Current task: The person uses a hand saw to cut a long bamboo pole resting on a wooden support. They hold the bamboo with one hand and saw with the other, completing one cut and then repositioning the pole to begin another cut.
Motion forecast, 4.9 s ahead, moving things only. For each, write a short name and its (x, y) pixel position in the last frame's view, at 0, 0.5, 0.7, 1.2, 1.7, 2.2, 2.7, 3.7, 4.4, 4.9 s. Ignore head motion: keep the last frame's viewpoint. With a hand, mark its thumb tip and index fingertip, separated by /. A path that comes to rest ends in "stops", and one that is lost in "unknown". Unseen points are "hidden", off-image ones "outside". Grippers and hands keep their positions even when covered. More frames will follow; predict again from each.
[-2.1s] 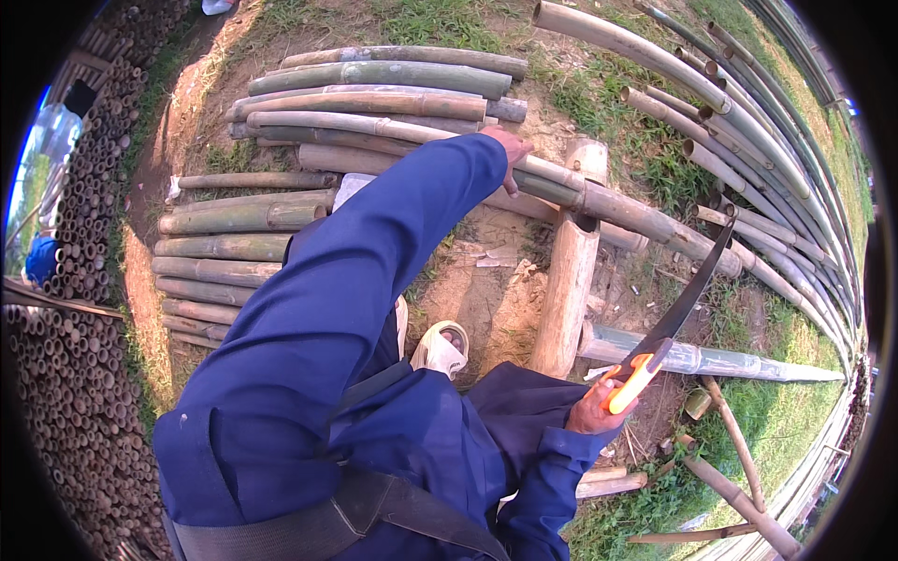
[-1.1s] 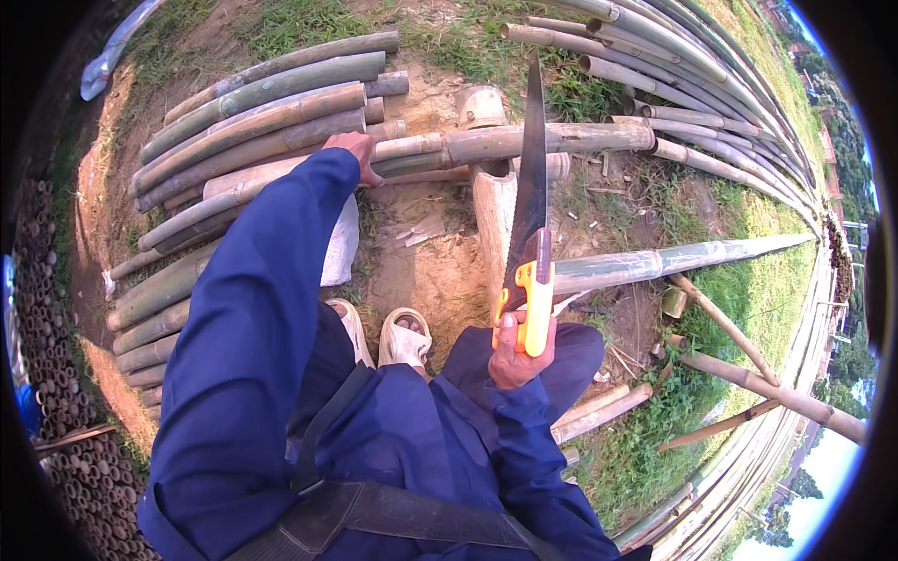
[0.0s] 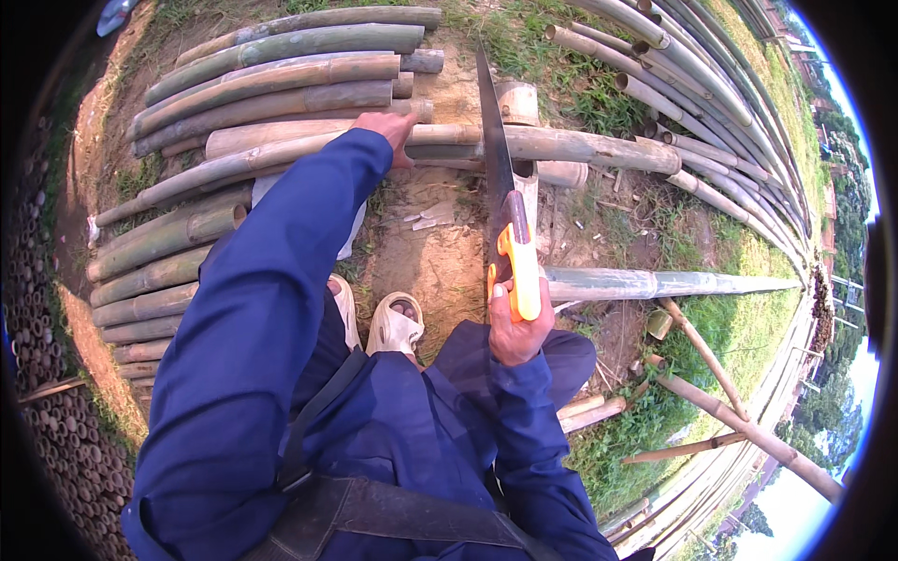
hand saw with orange handle: (509, 210) (495, 228) (494, 210) (491, 221) (494, 243) (490, 270) (493, 291) (493, 311) (497, 184) (498, 193)
thin pale bamboo strip: (297, 147) (304, 147) (306, 147) (308, 148) (310, 147) (307, 147) (306, 148) (309, 146) stops
left hand: (407, 163)/(408, 123) (434, 154)/(399, 128) (439, 142)/(401, 127) (440, 142)/(401, 129) (437, 142)/(401, 128) (435, 141)/(395, 130) (436, 140)/(394, 131) (435, 142)/(391, 133) (443, 142)/(399, 132) (443, 140)/(399, 132)
right hand: (497, 285)/(508, 279) (477, 298)/(487, 281) (478, 273)/(487, 264) (474, 286)/(482, 277) (477, 300)/(482, 291) (472, 322)/(478, 312) (477, 341)/(482, 330) (475, 363)/(486, 337) (479, 262)/(486, 266) (483, 268)/(488, 269)

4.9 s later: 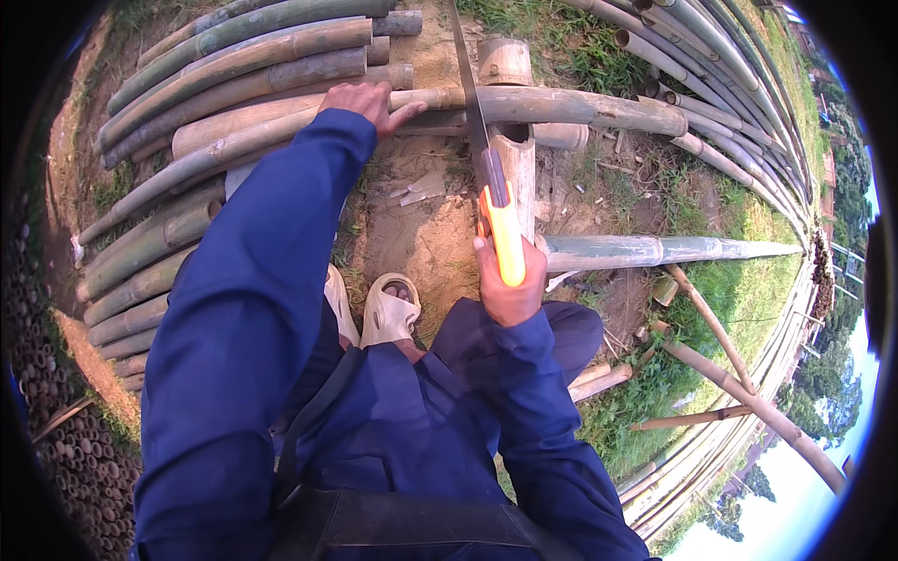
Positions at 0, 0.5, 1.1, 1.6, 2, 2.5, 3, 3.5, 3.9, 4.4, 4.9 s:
hand saw with orange handle: (490, 161) (486, 151) (481, 133) (484, 130) (490, 174) (493, 181) (490, 170) (490, 197) (492, 287) (477, 123) (478, 130)
thin pale bamboo strip: (282, 128) (281, 127) (278, 128) (281, 128) (278, 129) (278, 129) (282, 127) (278, 129) (275, 130) (264, 171) (264, 171)
long thick green-brown bamboo pole: (448, 118) (448, 118) (448, 118) (448, 118) (448, 118) (448, 118) (448, 118) (448, 118) (448, 118) (423, 107) (430, 108)
left hand: (423, 105)/(375, 101) (422, 107)/(374, 101) (421, 105)/(372, 101) (424, 109)/(374, 105) (421, 108)/(372, 101) (423, 107)/(371, 102) (423, 104)/(371, 100) (421, 105)/(372, 98) (414, 106)/(363, 102) (392, 112)/(363, 86) (387, 95)/(361, 102)
right hand: (478, 246)/(484, 247) (470, 236)/(475, 241) (468, 221)/(475, 226) (465, 215)/(473, 222) (475, 255)/(481, 250) (482, 260)/(487, 256) (473, 251)/(479, 252) (476, 273)/(484, 270) (478, 341)/(486, 319) (464, 197)/(471, 204) (462, 210)/(467, 214)

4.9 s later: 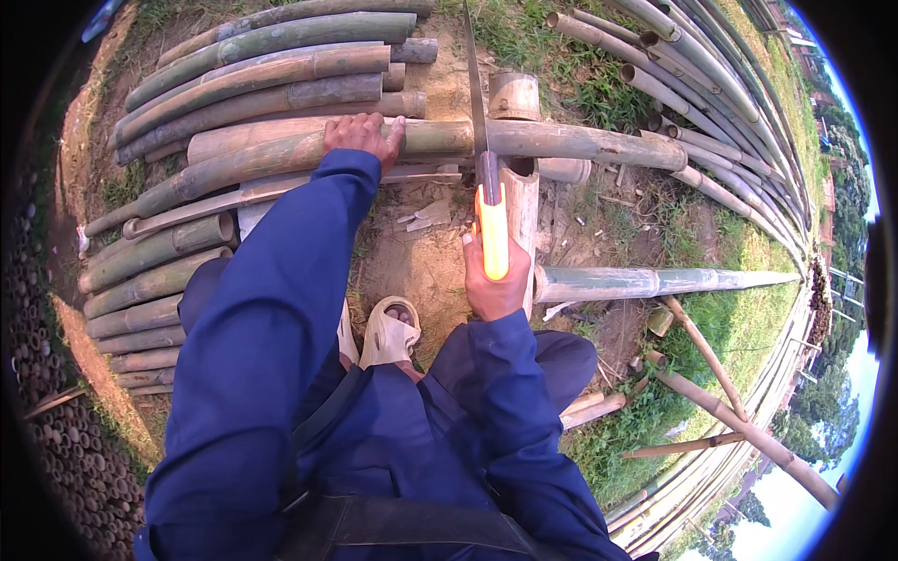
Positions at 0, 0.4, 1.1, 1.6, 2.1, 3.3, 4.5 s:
hand saw with orange handle: (487, 161) (496, 290) (488, 170) (484, 174) (489, 167) (493, 304) (493, 185)
right hand: (467, 238)/(472, 243) (477, 346)/(483, 331) (470, 260)/(476, 266) (470, 258)/(476, 270) (471, 253)/(477, 263) (476, 359)/(487, 335) (472, 269)/(478, 276)

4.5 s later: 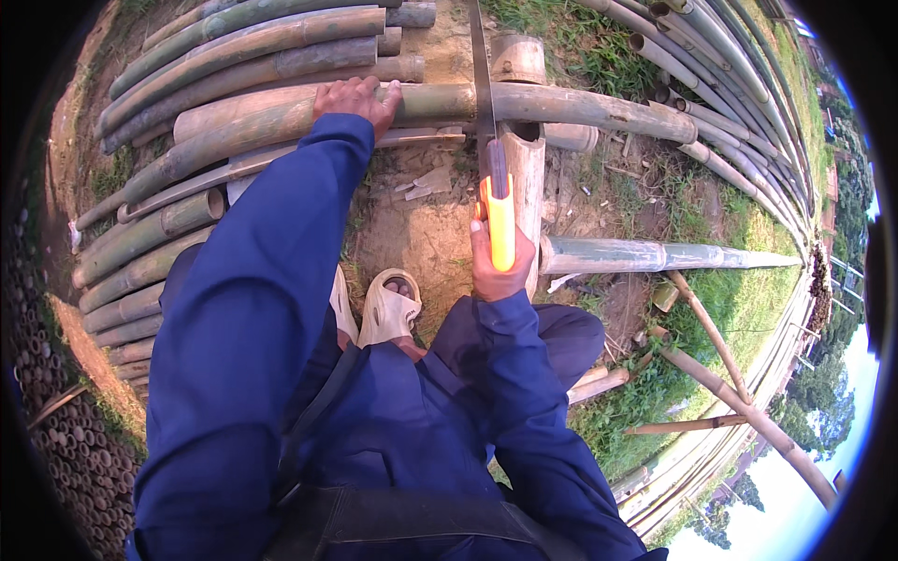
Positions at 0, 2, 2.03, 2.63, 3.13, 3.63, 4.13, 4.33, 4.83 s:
hand saw with orange handle: (495, 151) (492, 132) (489, 139) (492, 233) (487, 221) (483, 195) (469, 169) (473, 245) (483, 269)
long thick green-brown bamboo pole: (442, 102) (442, 105) (437, 104) (430, 98) (430, 97) (423, 97) (416, 98) (405, 99) (420, 100)
left hand: (393, 87)/(368, 86) (390, 96)/(368, 95) (388, 97)/(366, 97) (382, 86)/(359, 88) (386, 80)/(362, 83) (380, 90)/(360, 90) (373, 86)/(357, 88) (368, 87)/(354, 89) (371, 91)/(349, 91)
right hand: (474, 240)/(480, 247) (475, 226)/(481, 238) (470, 220)/(477, 233) (477, 305)/(484, 289) (472, 296)/(479, 294) (466, 264)/(476, 266) (451, 240)/(459, 237) (460, 324)/(470, 302) (467, 323)/(477, 296)

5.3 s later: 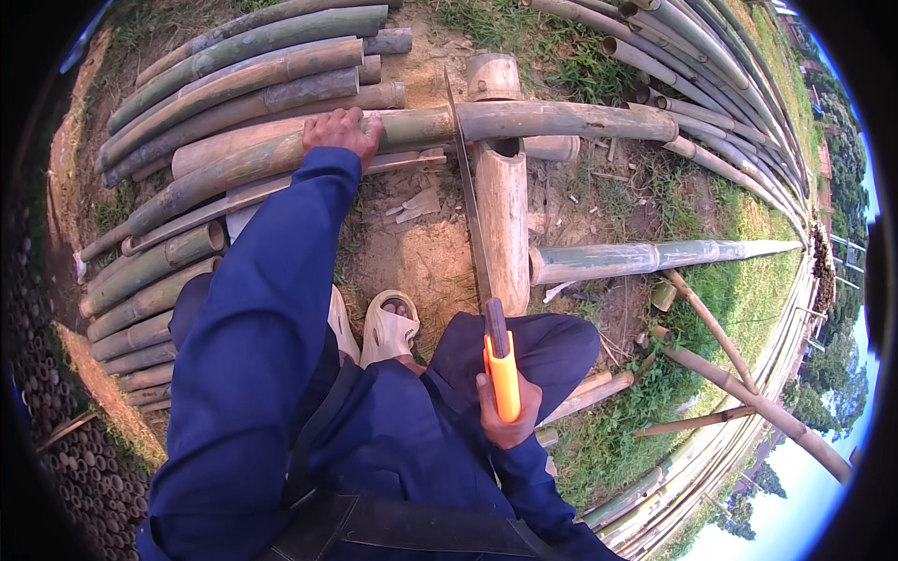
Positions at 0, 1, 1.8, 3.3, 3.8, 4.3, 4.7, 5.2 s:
hand saw with orange handle: (492, 307) (493, 318) (483, 148) (487, 185) (493, 236) (492, 249) (491, 308) (490, 306)
right hand: (481, 369)/(488, 354) (480, 378)/(488, 354) (465, 220)/(473, 233) (475, 259)/(484, 272) (480, 311)/(484, 306) (477, 321)/(483, 305) (476, 369)/(486, 343) (474, 370)/(484, 341)

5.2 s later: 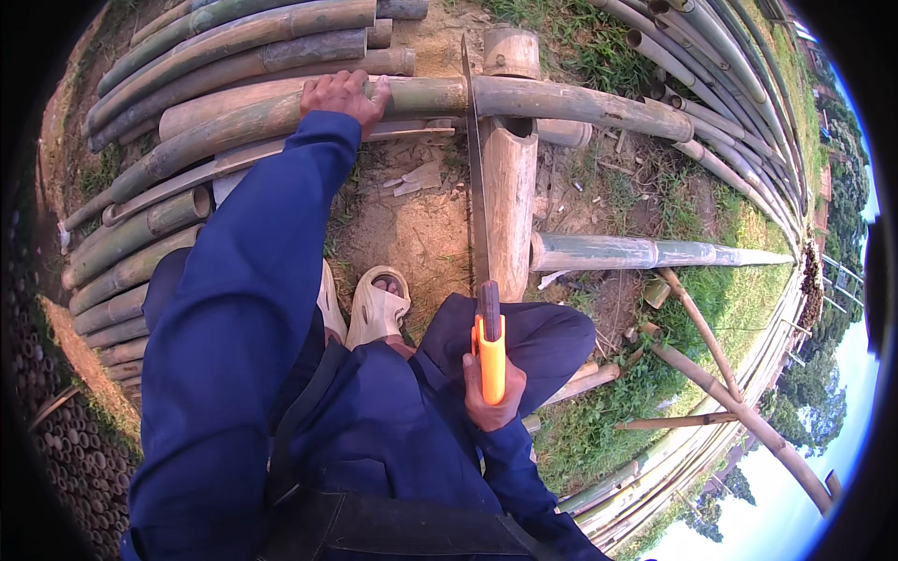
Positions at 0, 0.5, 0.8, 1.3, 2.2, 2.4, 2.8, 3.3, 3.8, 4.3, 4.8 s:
hand saw with orange handle: (488, 290) (491, 284) (486, 136) (491, 134) (483, 198) (481, 191) (491, 129) (490, 145) (487, 170) stops
right hand: (467, 356)/(480, 327) (472, 352)/(484, 325) (464, 217)/(470, 228) (466, 217)/(472, 229) (458, 264)/(464, 270) (457, 262)/(465, 264) (472, 212)/(477, 222) (467, 223)/(475, 235) (466, 248)/(471, 257) (463, 240)/(468, 252) (457, 236)/(463, 246)

